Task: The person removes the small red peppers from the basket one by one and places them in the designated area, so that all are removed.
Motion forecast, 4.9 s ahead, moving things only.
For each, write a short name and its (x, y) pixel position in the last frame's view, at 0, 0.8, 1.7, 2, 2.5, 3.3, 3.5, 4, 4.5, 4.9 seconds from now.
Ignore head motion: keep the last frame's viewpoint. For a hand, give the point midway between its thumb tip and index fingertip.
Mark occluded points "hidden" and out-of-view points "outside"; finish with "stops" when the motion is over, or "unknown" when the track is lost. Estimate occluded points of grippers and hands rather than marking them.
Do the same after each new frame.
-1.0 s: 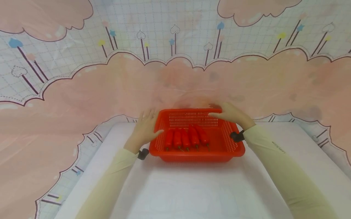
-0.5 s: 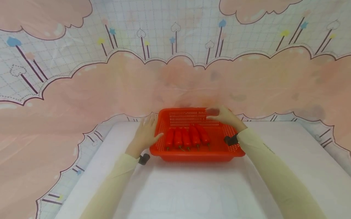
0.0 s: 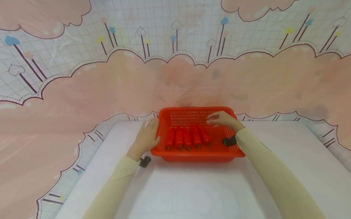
small red pepper: (205, 134) (205, 134) (205, 134) (205, 134) (204, 135) (204, 135) (205, 135) (203, 130) (202, 125) (201, 122)
right hand: (203, 121) (206, 127) (202, 127) (201, 132) (199, 135) (202, 135) (201, 134) (201, 129) (199, 124) (199, 122)

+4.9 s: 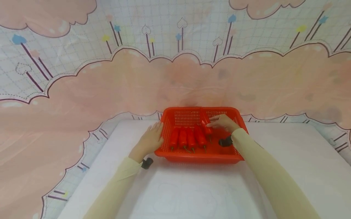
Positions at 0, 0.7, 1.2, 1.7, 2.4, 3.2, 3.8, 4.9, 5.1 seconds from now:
small red pepper: (206, 122) (205, 120) (208, 113) (214, 108) (232, 109) (260, 114) (269, 121) (260, 138) (259, 141)
right hand: (204, 122) (204, 120) (208, 115) (214, 110) (231, 111) (259, 115) (268, 122) (259, 139) (258, 141)

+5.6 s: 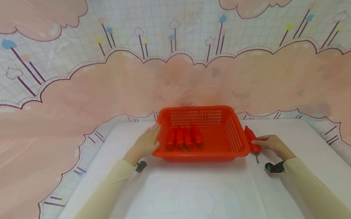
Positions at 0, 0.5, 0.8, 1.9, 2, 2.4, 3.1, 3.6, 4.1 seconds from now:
right hand: (250, 141) (250, 142) (251, 142) (252, 143) (252, 143) (252, 141) (254, 136) (253, 130) (246, 120)

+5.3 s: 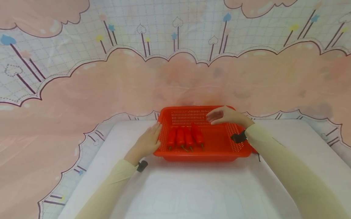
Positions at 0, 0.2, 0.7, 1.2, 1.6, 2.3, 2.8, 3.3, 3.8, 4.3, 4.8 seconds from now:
right hand: (205, 121) (200, 122) (195, 121) (194, 123) (195, 125) (196, 129) (196, 131) (195, 132) stops

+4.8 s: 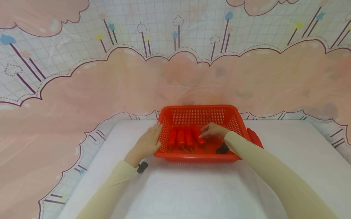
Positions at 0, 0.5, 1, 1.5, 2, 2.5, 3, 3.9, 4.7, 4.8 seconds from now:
small red pepper: (199, 136) (198, 135) (197, 132) (197, 128) (196, 123) (195, 117) (198, 111) (201, 106) (209, 110) (210, 110)
right hand: (196, 134) (196, 135) (196, 132) (196, 128) (195, 123) (195, 119) (197, 113) (201, 109) (208, 113) (209, 113)

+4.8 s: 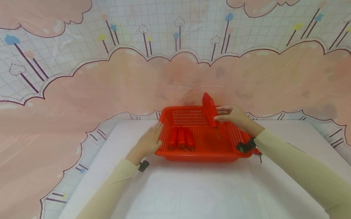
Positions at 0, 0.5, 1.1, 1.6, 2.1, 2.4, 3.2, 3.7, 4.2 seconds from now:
small red pepper: (210, 110) (216, 112) (229, 111) (239, 110) (246, 112) (249, 114) (254, 120) (257, 124) (260, 127)
right hand: (210, 113) (216, 115) (229, 113) (239, 113) (247, 116) (250, 117) (254, 123) (256, 127) (259, 130)

